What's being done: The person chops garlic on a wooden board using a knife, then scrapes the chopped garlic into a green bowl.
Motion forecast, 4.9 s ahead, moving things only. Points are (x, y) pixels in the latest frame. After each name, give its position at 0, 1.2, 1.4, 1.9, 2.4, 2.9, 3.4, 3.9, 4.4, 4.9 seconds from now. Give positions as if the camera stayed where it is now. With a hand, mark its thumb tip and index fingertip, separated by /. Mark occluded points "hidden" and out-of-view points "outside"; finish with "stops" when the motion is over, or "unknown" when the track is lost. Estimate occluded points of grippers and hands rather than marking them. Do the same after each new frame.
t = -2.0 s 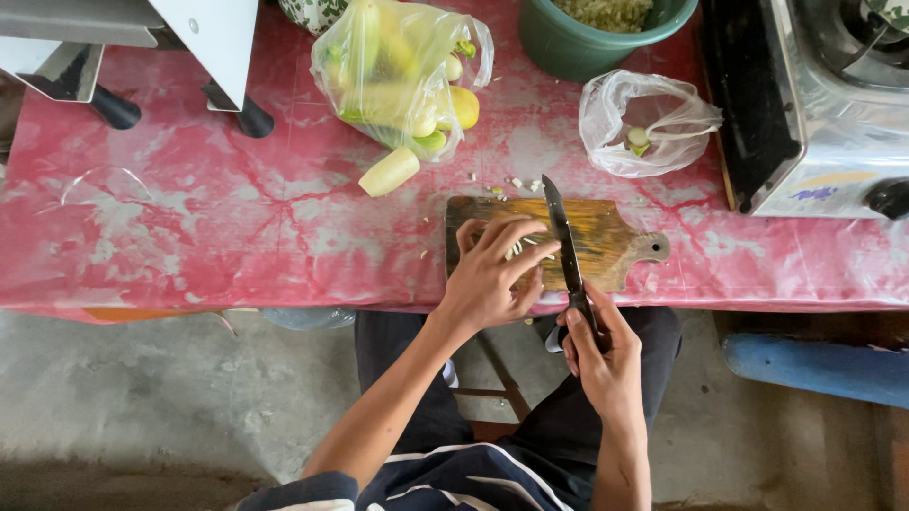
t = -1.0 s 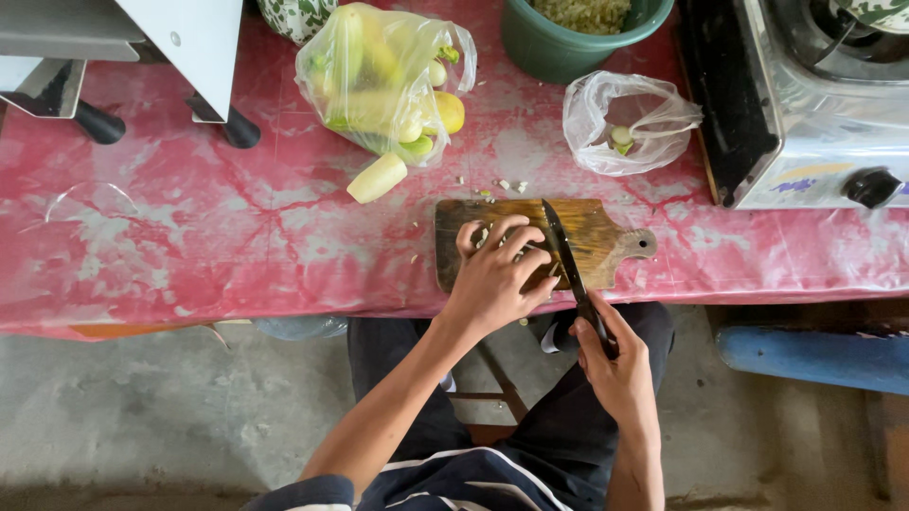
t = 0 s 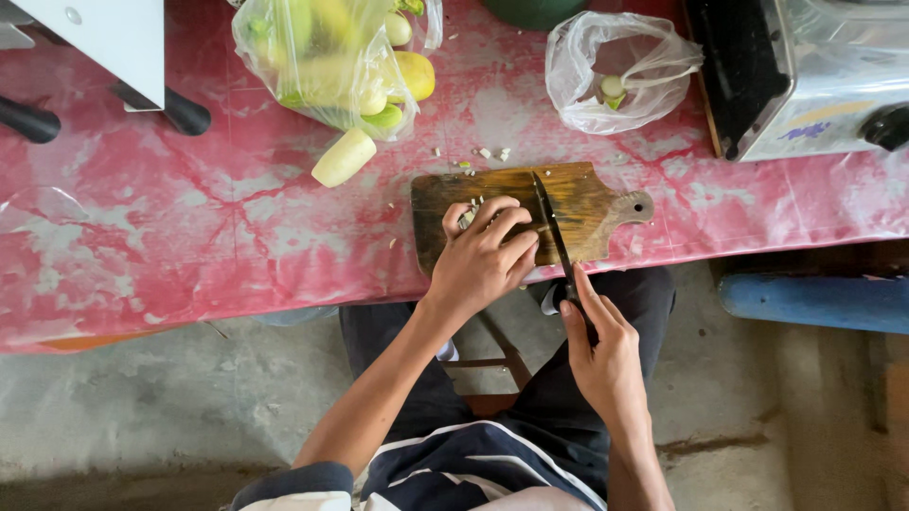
black kitchen knife: (562, 257) (556, 246) (552, 247) (549, 244) (557, 250) (556, 249) (558, 261) (570, 256) (559, 247) (561, 250)
left hand: (535, 245)/(531, 243) (534, 246)/(532, 243) (535, 245)/(530, 244) (534, 247)/(531, 242) (530, 249)/(527, 241) (534, 245)/(533, 230) (519, 233)/(515, 228) (533, 244)/(533, 224) (534, 242)/(533, 232) (534, 245)/(531, 235)
right hand: (565, 307)/(579, 267) (559, 294)/(570, 254) (555, 289)/(569, 250) (551, 290)/(563, 251) (558, 297)/(572, 255) (554, 295)/(565, 250) (558, 306)/(572, 266) (569, 302)/(585, 263) (559, 298)/(574, 256) (560, 295)/(575, 254)

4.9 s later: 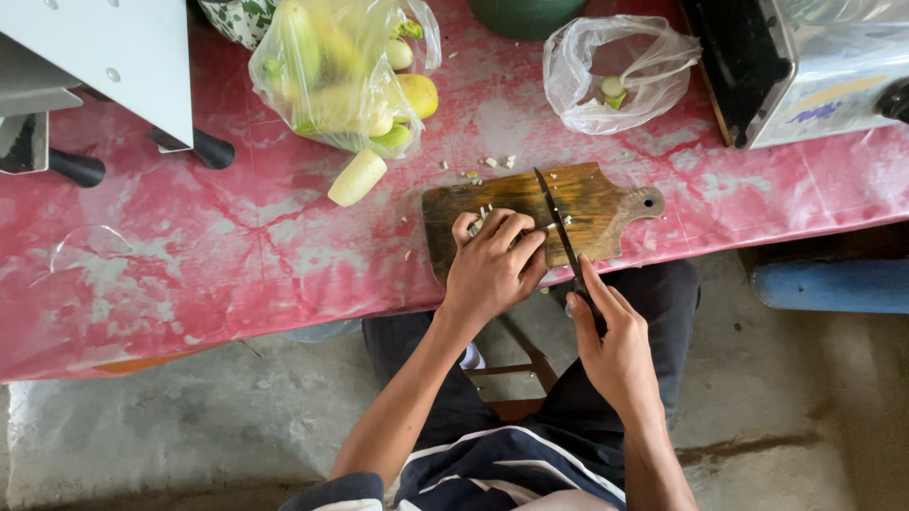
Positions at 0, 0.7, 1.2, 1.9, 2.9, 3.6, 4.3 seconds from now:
black kitchen knife: (568, 251) (560, 248) (569, 264) (565, 278) (565, 287) (566, 286) (584, 278)
right hand: (571, 297)/(583, 254) (565, 293)/(576, 252) (572, 312)/(584, 266) (573, 325)/(581, 280) (572, 334)/(581, 288) (571, 334)/(580, 288) (589, 330)/(600, 288)

